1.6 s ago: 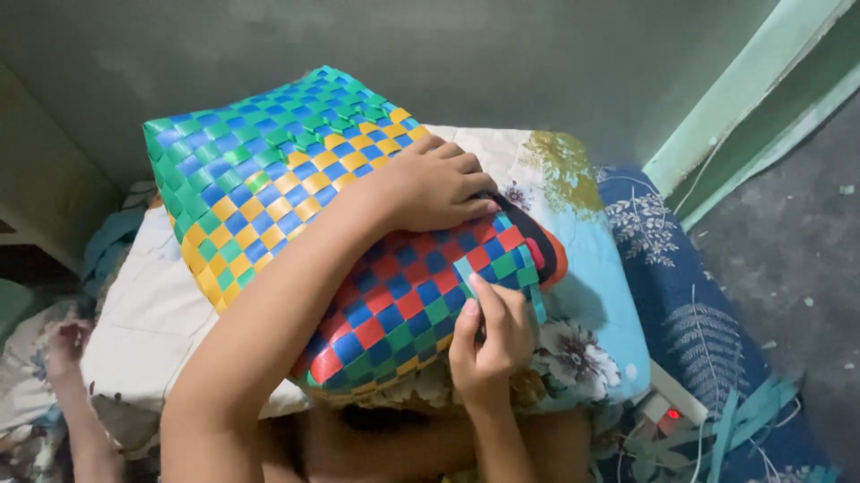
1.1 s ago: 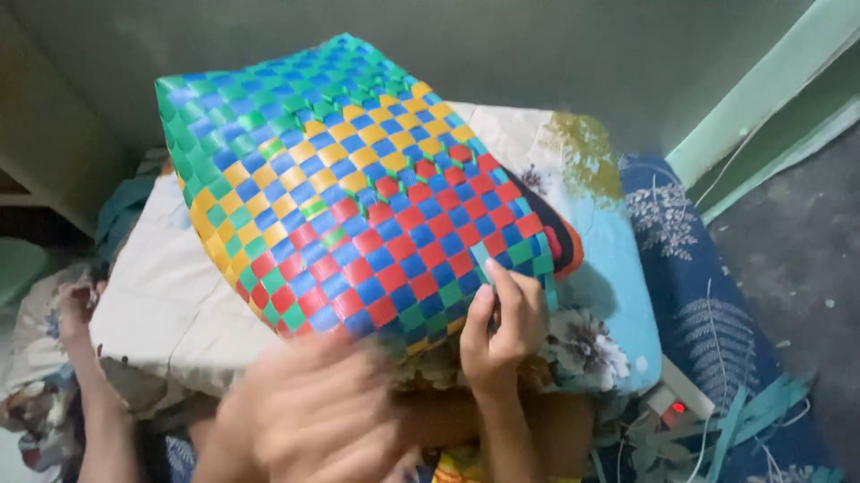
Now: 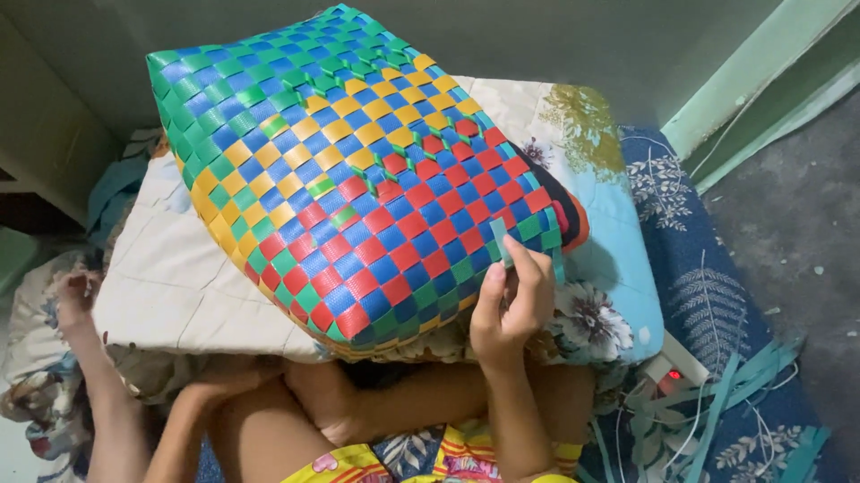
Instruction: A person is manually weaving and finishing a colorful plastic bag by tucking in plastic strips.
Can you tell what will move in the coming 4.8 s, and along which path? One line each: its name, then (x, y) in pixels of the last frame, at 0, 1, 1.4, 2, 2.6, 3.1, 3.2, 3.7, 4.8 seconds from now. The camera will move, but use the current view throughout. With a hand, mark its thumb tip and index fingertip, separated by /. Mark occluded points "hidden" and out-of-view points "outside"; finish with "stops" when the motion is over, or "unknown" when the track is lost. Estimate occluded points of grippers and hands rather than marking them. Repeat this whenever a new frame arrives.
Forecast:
colorful woven plastic bag: (352, 182) (352, 182) (352, 182) (352, 182) (352, 182) (361, 152) (352, 148) stops
left hand: (94, 272)/(81, 264) (211, 388)/(232, 370) (291, 345)/(299, 326) (427, 196)/(470, 121) (710, 175)/(813, 150) (487, 81)/(466, 87) (487, 90)/(463, 101) stops
right hand: (501, 264)/(504, 234) (494, 265)/(503, 238) (494, 265)/(505, 237) (501, 264)/(515, 238) (483, 267)/(488, 251) (496, 263)/(496, 234) (496, 266)/(497, 239) (496, 264)/(496, 250) (496, 265)/(496, 250)

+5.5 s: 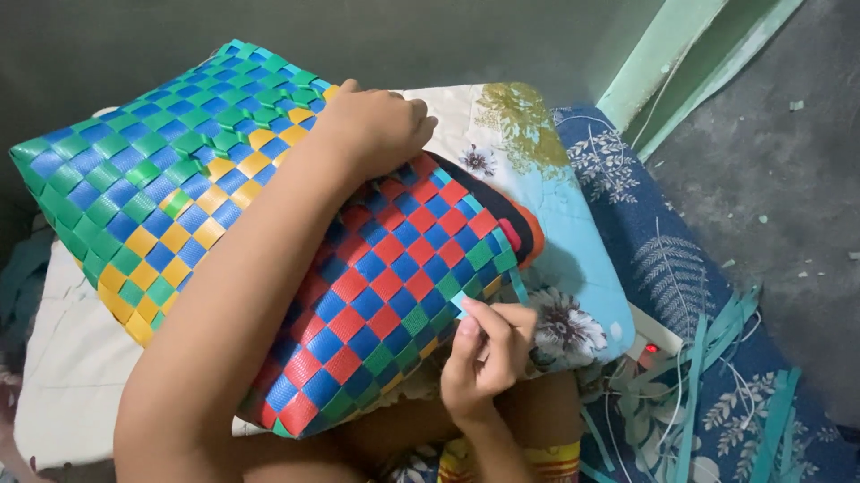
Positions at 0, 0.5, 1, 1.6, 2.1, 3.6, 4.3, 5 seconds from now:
teal plastic strip: (462, 306) (462, 305) (462, 304) (459, 302) (456, 303) (483, 375) (471, 353) (473, 350)
left hand: (427, 117)/(402, 133) (427, 117)/(402, 135) (426, 116)/(402, 133) (429, 113)/(405, 131) (445, 120)/(441, 125) (444, 127)/(440, 125) (440, 129)/(430, 141) (440, 132)/(427, 135)
right hand: (468, 317)/(465, 299) (464, 320)/(460, 302) (464, 323)/(458, 305) (465, 314)/(463, 299) (457, 311)/(457, 297) (466, 305)/(458, 300) (425, 260)/(422, 253) (430, 276)/(441, 260)

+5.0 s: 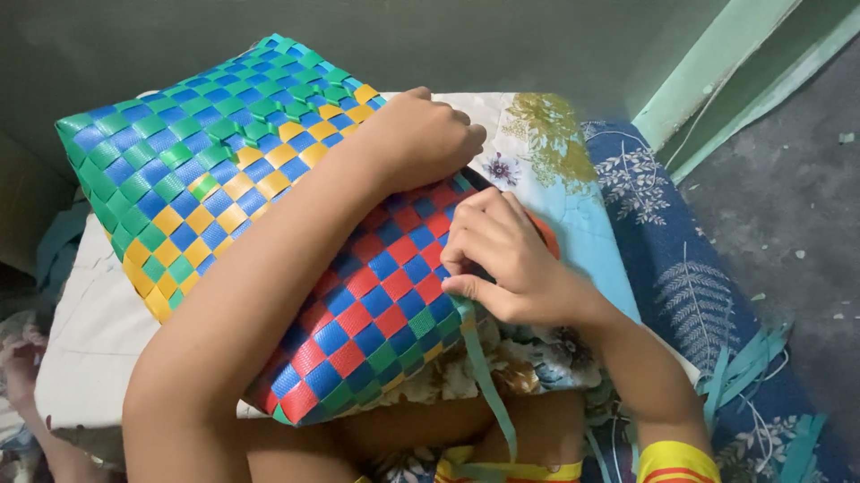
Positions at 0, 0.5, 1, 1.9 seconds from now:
teal plastic strip: (481, 368) (475, 371) (470, 359) (468, 352)
right hand: (445, 289)/(457, 274) (438, 268)/(464, 256) (443, 264)/(470, 245) (435, 284)/(450, 235)

